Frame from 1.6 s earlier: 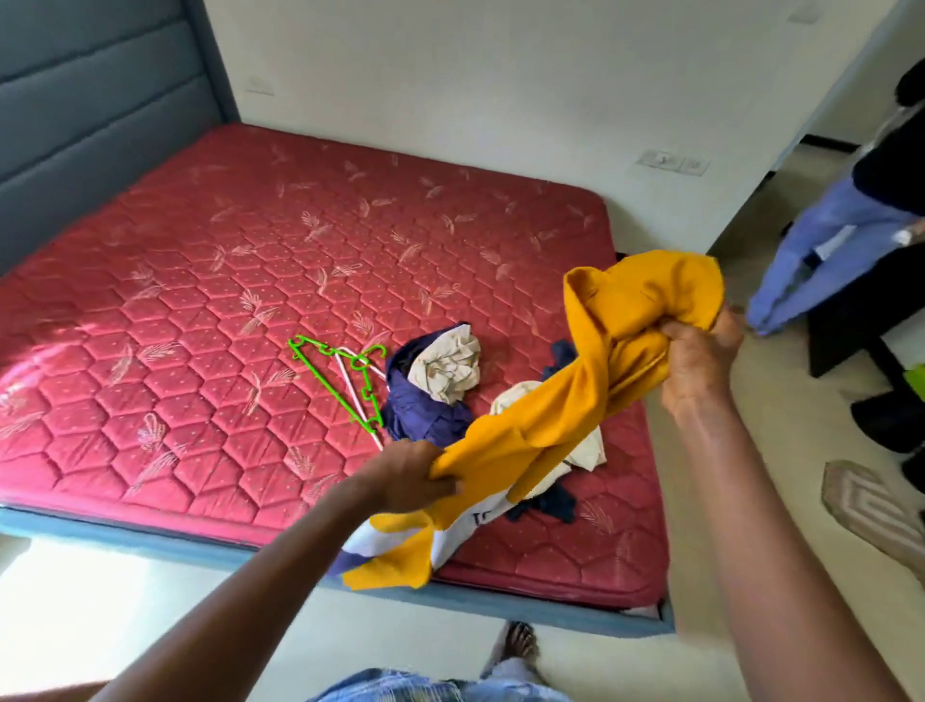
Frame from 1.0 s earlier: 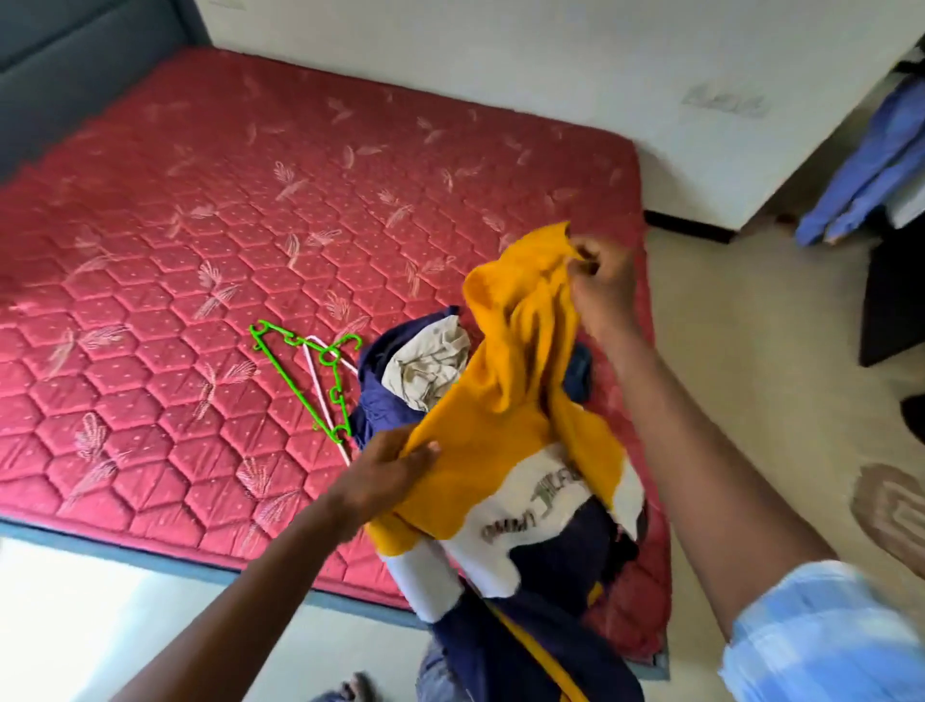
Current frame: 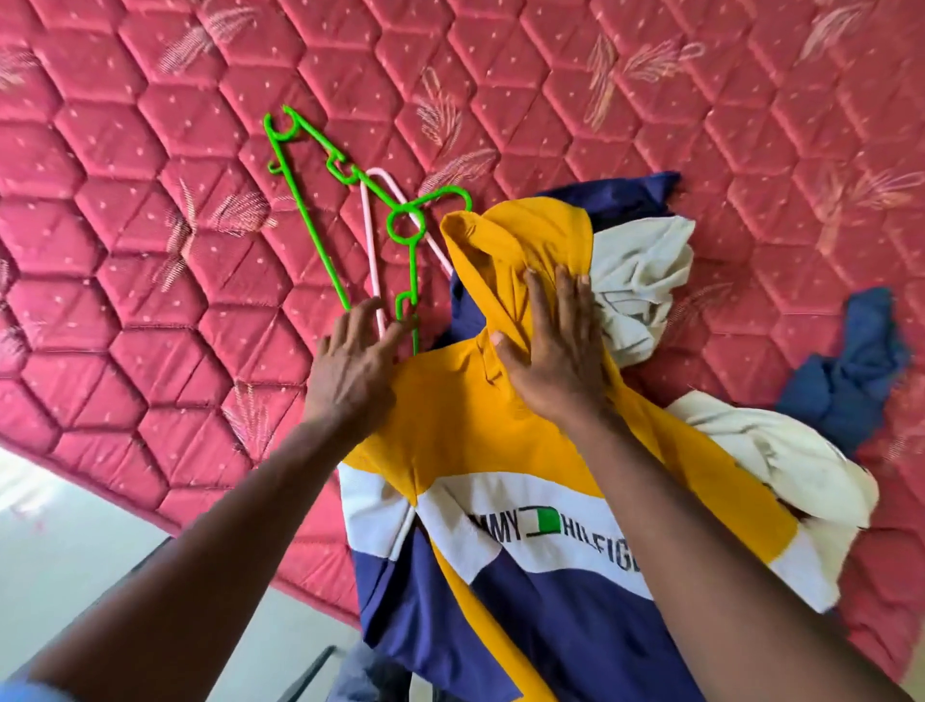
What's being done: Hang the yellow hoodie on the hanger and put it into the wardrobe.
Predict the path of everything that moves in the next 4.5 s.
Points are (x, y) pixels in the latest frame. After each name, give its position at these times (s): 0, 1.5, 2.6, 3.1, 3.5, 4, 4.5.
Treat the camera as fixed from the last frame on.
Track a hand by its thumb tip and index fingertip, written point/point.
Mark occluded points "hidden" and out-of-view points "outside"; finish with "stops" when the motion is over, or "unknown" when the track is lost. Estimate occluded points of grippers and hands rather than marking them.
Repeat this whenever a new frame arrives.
yellow, white and navy hoodie: (535, 499) (539, 508) (525, 499) (537, 521) (576, 568) (596, 562) (605, 569)
green plastic hanger: (369, 239) (400, 305) (375, 309) (387, 373) (483, 326) (464, 340) (511, 366)
left hand: (382, 365)/(405, 328) (404, 416)/(406, 332) (372, 393)/(328, 297) (371, 478)/(319, 366) (437, 460)/(423, 299) (473, 487)/(435, 326) (465, 506)/(476, 362)
right hand: (496, 335)/(536, 272) (549, 395)/(549, 387) (549, 366)/(572, 368) (620, 382)/(616, 367) (648, 393)/(632, 371) (703, 424)/(677, 400) (745, 394)/(744, 357)

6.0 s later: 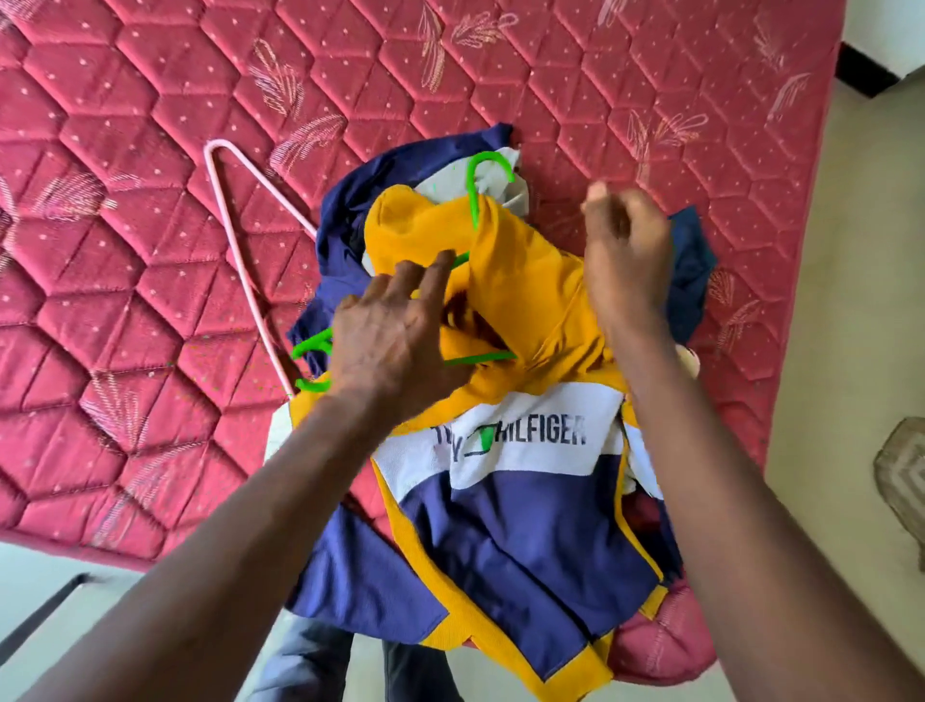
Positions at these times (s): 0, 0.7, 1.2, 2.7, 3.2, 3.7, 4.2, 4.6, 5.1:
yellow, white and navy hoodie: (499, 427) (525, 438) (519, 440) (492, 430) (475, 447) (474, 444) (465, 445) (469, 439) (473, 441)
green plastic hanger: (465, 268) (548, 261) (516, 285) (465, 293) (390, 343) (381, 353) (368, 349) (371, 331) (372, 333)
left hand: (480, 373)/(444, 255) (513, 216)/(535, 252) (478, 366)/(461, 342) (404, 335)/(417, 359) (406, 367)/(366, 353) (371, 410)/(348, 392) (339, 383)/(329, 362) (349, 352)/(332, 339) (349, 373)/(337, 343)
right hand: (595, 195)/(588, 225) (559, 333)/(557, 352) (549, 330)/(553, 346) (563, 255)/(565, 285) (411, 348)/(395, 310) (398, 338)/(405, 335) (400, 328)/(389, 328) (404, 306)/(401, 311) (405, 312)/(398, 315)

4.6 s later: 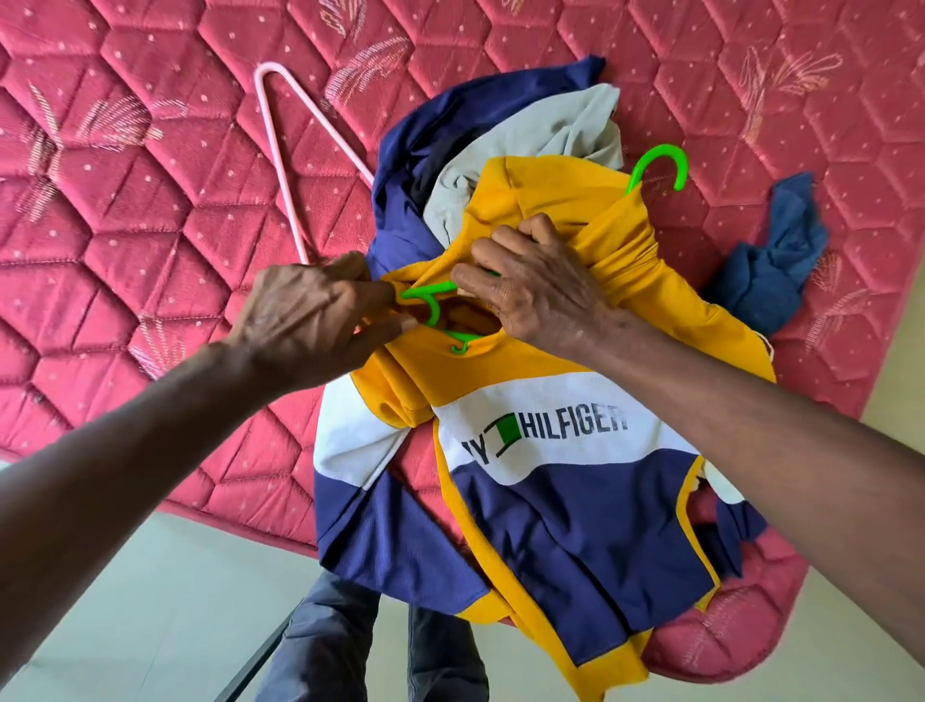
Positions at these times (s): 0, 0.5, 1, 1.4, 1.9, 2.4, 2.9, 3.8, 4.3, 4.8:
yellow, white and navy hoodie: (535, 427) (537, 428) (535, 433) (539, 421) (542, 427) (538, 425) (543, 424) (551, 431) (573, 425) (581, 432)
green plastic hanger: (434, 297) (434, 299) (450, 252) (444, 287) (438, 295) (462, 301) (460, 324) (518, 311) (574, 229) (570, 276)
left hand: (413, 321)/(390, 303) (408, 343)/(394, 308) (414, 343)/(391, 313) (417, 332)/(397, 308) (424, 345)/(404, 308) (430, 385)/(452, 351) (448, 424)/(462, 372) (476, 331)/(460, 309) (518, 326)/(506, 318) (558, 306)/(538, 292)
right hand: (472, 272)/(469, 277) (473, 279)/(463, 281) (481, 248)/(480, 245) (484, 264)/(471, 262) (481, 269)/(469, 272) (484, 284)/(480, 278) (488, 290)/(479, 294) (641, 272)/(662, 232) (730, 275)/(721, 271) (664, 278)/(672, 251)

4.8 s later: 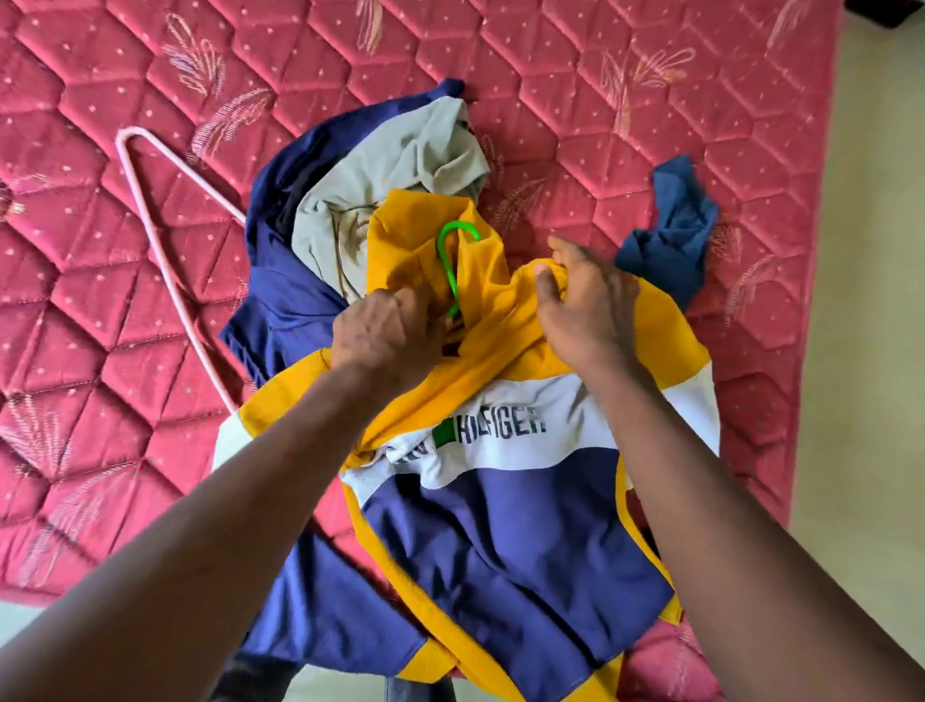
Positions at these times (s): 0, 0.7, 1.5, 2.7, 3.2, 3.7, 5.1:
yellow, white and navy hoodie: (491, 441) (459, 455) hidden hidden hidden hidden hidden
green plastic hanger: (451, 282) (449, 148) hidden hidden hidden hidden hidden
left hand: (442, 313)/(425, 304) (341, 208)/(320, 172) unknown
right hand: (540, 268)/(550, 243) (686, 175)/(669, 156) unknown

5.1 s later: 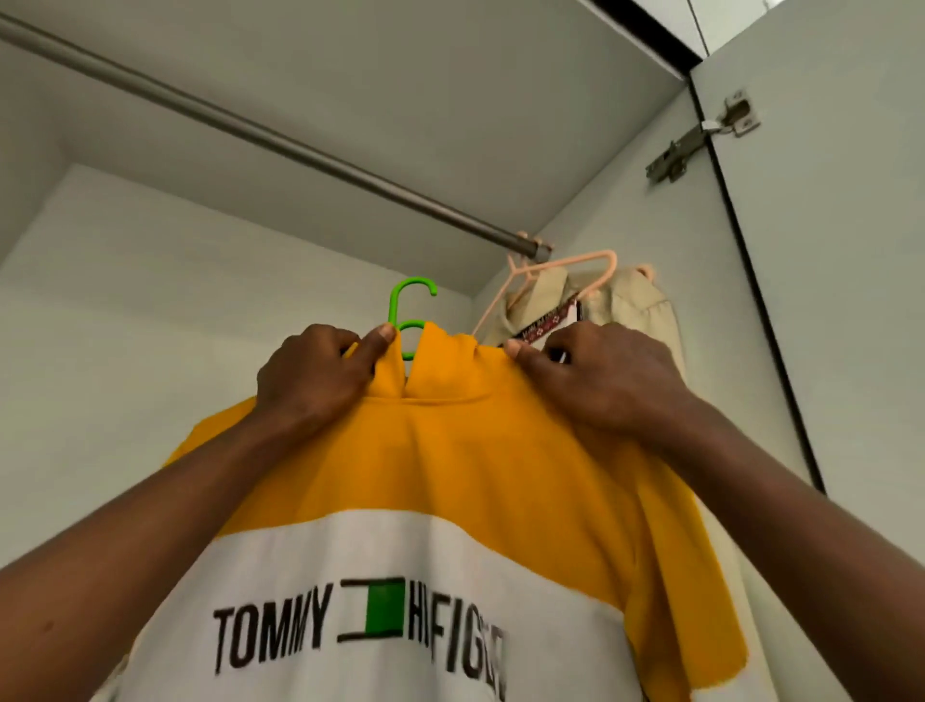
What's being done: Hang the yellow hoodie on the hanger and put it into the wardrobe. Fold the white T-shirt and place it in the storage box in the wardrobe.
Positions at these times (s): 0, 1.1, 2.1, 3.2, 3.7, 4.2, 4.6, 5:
yellow, white and navy hoodie: (419, 543) (537, 431) (481, 533) hidden hidden hidden hidden hidden
green plastic hanger: (408, 326) (478, 251) hidden hidden hidden hidden hidden hidden
left hand: (387, 318)/(351, 380) (535, 323)/(509, 307) unknown
right hand: (506, 345)/(541, 362) (533, 210)/(565, 212) unknown

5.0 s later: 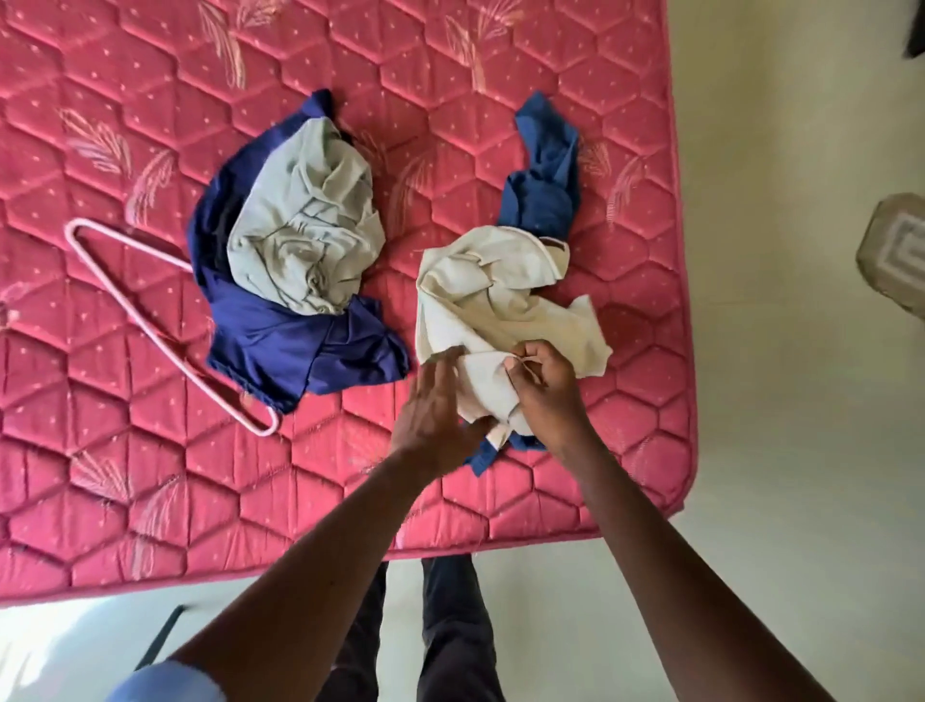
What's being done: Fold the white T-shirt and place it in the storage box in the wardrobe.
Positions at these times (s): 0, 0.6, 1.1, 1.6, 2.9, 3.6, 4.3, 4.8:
white printed T-shirt: (499, 318) (448, 374) (483, 410) (490, 543) (555, 685) (543, 601) (626, 249) (554, 362)
left hand: (487, 425)/(458, 356) (361, 318)/(361, 336) unknown
right hand: (507, 360)/(510, 359) (494, 353)/(493, 300) unknown

